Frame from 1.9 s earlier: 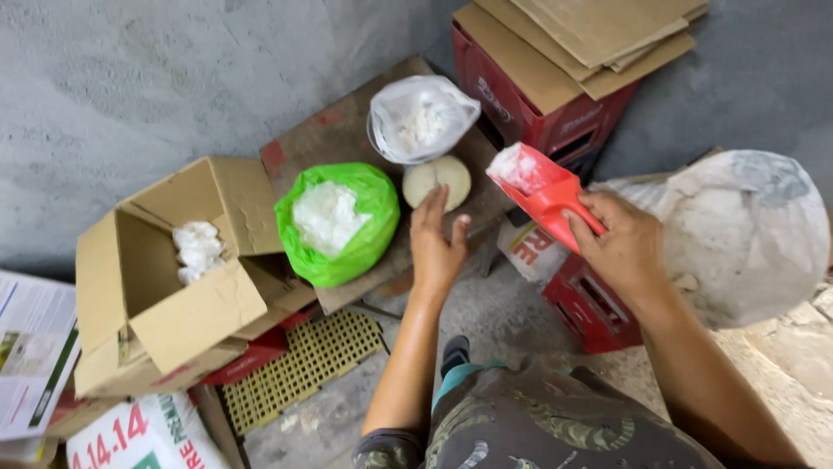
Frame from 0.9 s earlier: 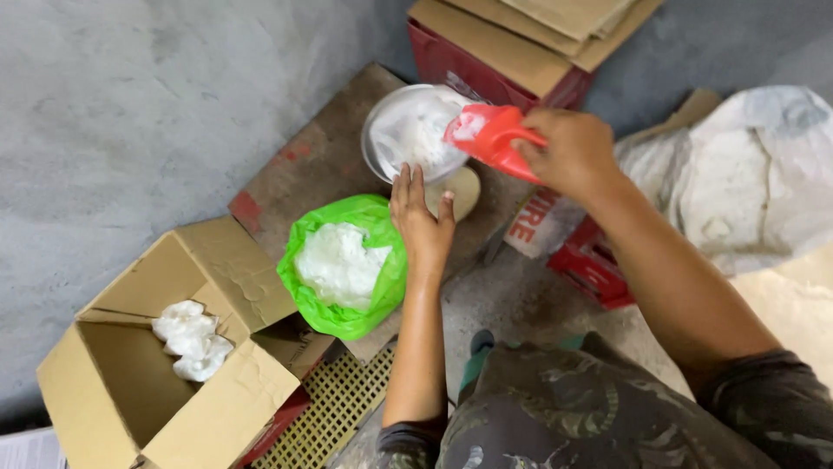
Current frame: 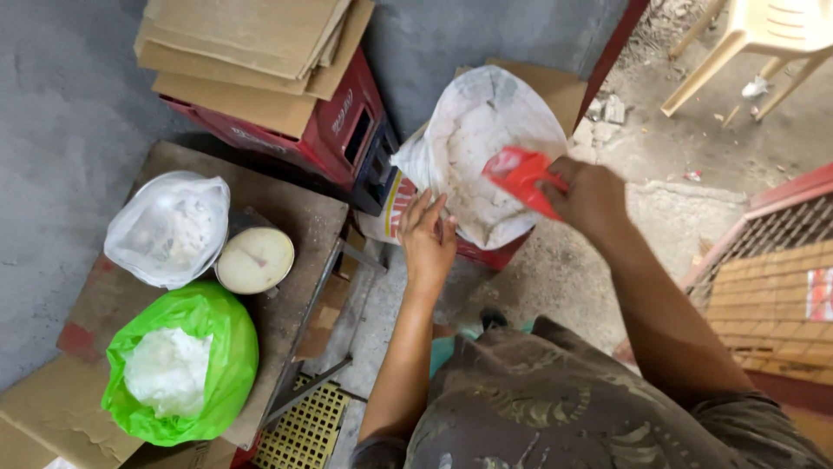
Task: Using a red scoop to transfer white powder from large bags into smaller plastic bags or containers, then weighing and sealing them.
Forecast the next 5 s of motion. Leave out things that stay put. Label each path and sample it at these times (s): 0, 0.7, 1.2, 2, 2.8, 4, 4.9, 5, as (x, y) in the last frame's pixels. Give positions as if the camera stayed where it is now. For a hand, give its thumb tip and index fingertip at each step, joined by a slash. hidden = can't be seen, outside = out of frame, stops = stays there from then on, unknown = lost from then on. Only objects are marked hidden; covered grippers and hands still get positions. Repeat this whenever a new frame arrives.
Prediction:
red plastic scoop: (523, 177) (479, 197) (489, 177) (506, 185) (416, 239) (163, 267) (126, 255) (128, 247)
left hand: (451, 219)/(443, 196) (451, 213)/(442, 188) (447, 202)/(439, 176) (452, 204)/(434, 180) (371, 281)/(337, 261) (197, 299)/(159, 283) (169, 311)/(120, 304) (164, 317)/(109, 313)
right hand: (541, 185)/(552, 172) (490, 201)/(495, 193) (498, 186)/(508, 177) (529, 201)/(536, 188) (446, 242)/(449, 226) (169, 261)/(160, 239) (145, 254)/(136, 236) (151, 240)/(142, 222)

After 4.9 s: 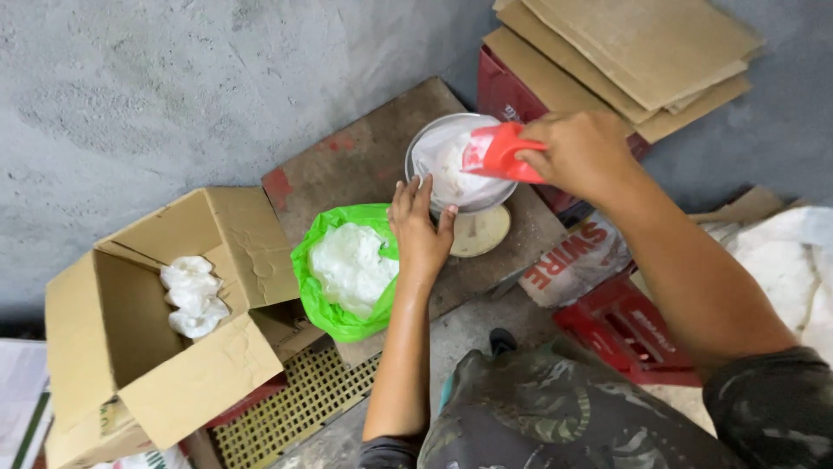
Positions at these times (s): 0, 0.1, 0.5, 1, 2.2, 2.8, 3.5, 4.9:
red plastic scoop: (501, 152) (511, 149) (647, 208) outside (823, 318) (762, 329) (783, 316) (560, 159)
left hand: (453, 211)/(429, 178) (452, 215)/(426, 180) (529, 281)/(515, 237) (639, 318)/(635, 275) (700, 341)/(686, 340) (718, 327)/(703, 286) (723, 330)/(710, 286) (475, 210)/(447, 182)
right hand: (519, 164)/(522, 145) (536, 158)/(542, 140) (682, 233)/(685, 233) outside outside (781, 340)/(789, 336) (807, 332)/(818, 324) (585, 170)/(597, 151)

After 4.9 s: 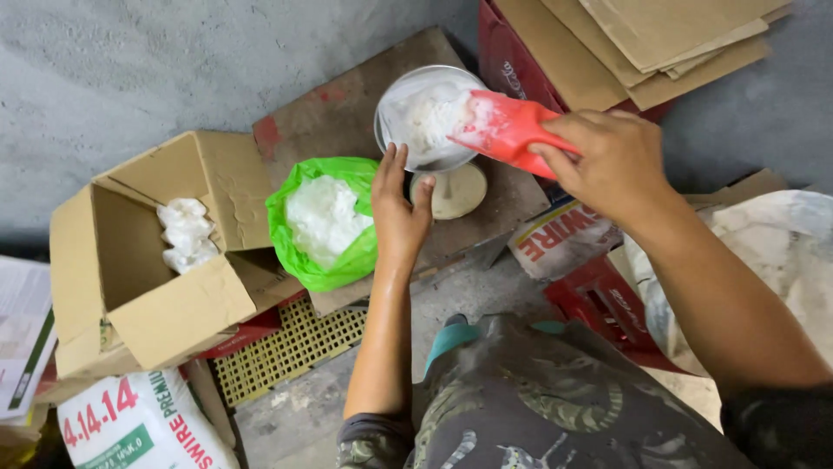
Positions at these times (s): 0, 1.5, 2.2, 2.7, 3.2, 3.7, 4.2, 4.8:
red plastic scoop: (510, 132) (780, 339) (787, 355) (726, 326) (754, 309) (743, 287) (750, 290) (754, 318)
left hand: (429, 178)/(402, 146) (685, 305)/(693, 258) (643, 327)/(628, 300) (642, 334)/(629, 298) (666, 314)/(657, 262) (675, 318)/(664, 262) (676, 307)/(673, 254) (697, 312)/(693, 254)
right hand: (534, 146)/(551, 126) (799, 364)/(818, 366) (806, 366)/(817, 371) (745, 338)/(745, 338) (762, 331)/(773, 332) (751, 308)/(764, 306) (762, 317)/(776, 312) (784, 357)/(804, 354)

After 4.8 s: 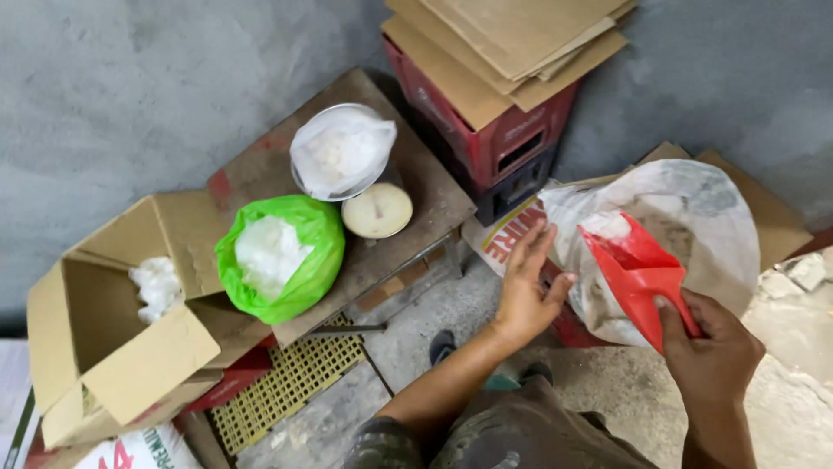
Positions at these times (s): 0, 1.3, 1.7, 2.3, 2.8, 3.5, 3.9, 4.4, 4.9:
red plastic scoop: (634, 271) (326, 148) (347, 180) (658, 313) (644, 300) (616, 264) (627, 256) (632, 245) (628, 240)
left hand: (571, 275)/(550, 224) (352, 229)/(339, 197) (379, 266)/(373, 237) (526, 326)/(527, 292) (569, 278)/(569, 245) (576, 245)/(572, 206) stops
right hand: (663, 300)/(681, 294) (337, 157)/(347, 150) (371, 199)/(382, 186) (684, 357)/(692, 351) (665, 328)/(682, 322) (625, 283)/(637, 280) (636, 271)/(649, 265) (639, 261)/(654, 257) (636, 260)/(650, 253)

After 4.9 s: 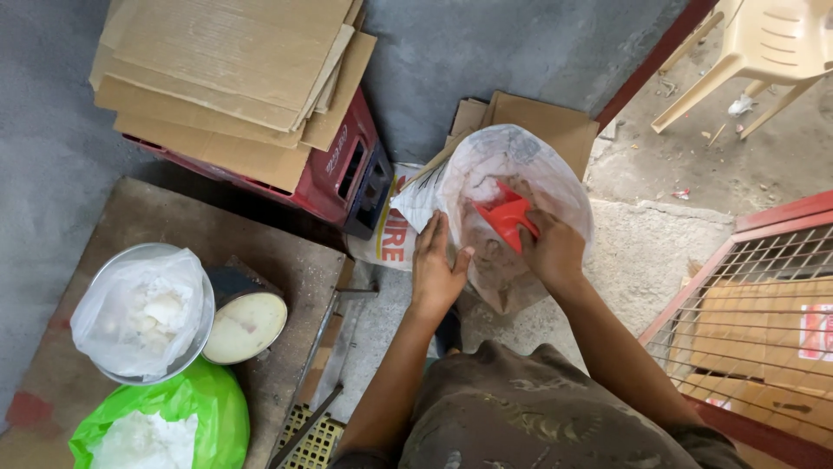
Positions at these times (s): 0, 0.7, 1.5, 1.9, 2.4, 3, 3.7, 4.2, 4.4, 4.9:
red plastic scoop: (504, 214) (528, 278) (382, 332) (179, 337) (148, 305) (338, 285) (520, 235) (511, 224) stops
left hand: (470, 249)/(442, 213) (479, 307)/(439, 274) (296, 424)/(235, 418) (166, 404)/(99, 402) (188, 358)/(141, 348) (261, 380)/(201, 370) (479, 347)/(431, 321) (326, 395)/(266, 399) (232, 422)/(166, 436) (127, 373)/(77, 374)
right hand: (521, 228)/(527, 214) (560, 314)/(569, 292) (414, 370)/(415, 344) (172, 373)/(171, 345) (146, 336)/(155, 334) (347, 312)/(349, 295) (546, 267)/(549, 243) (462, 284)/(456, 252) (381, 306)/(371, 276) (197, 285)/(171, 253)

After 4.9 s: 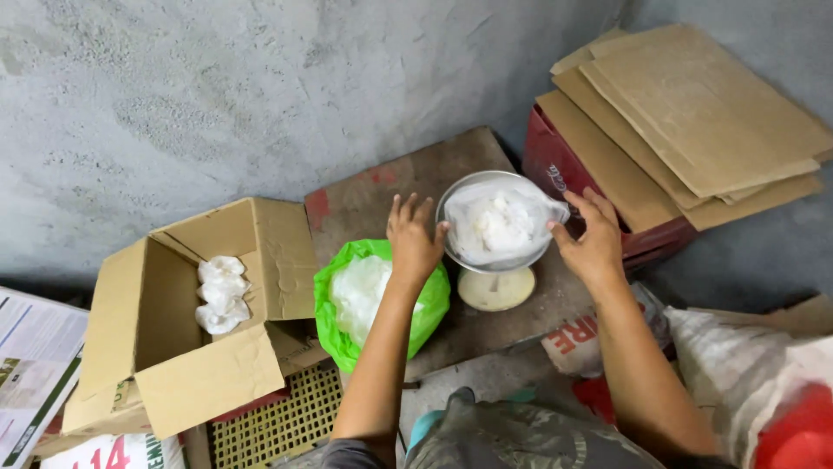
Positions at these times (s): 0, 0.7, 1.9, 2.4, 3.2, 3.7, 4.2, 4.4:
small clear plastic bag of white powder: (500, 223) (501, 223) (579, 208) (554, 205) (501, 219) (587, 233) (500, 236) (503, 229)
left hand: (445, 223)/(428, 196) (449, 232)/(439, 231) (605, 190)/(565, 137) (535, 194)/(480, 148) (512, 194)/(511, 182) (563, 202)/(579, 187) (481, 219)/(483, 211) (481, 220)/(483, 216)
right hand: (551, 224)/(569, 193) (546, 204)/(548, 184) (596, 177)/(591, 164) (550, 160)/(538, 117) (601, 228)/(590, 201) (533, 202)/(518, 191) (511, 213)/(508, 183) (505, 248)/(509, 229)

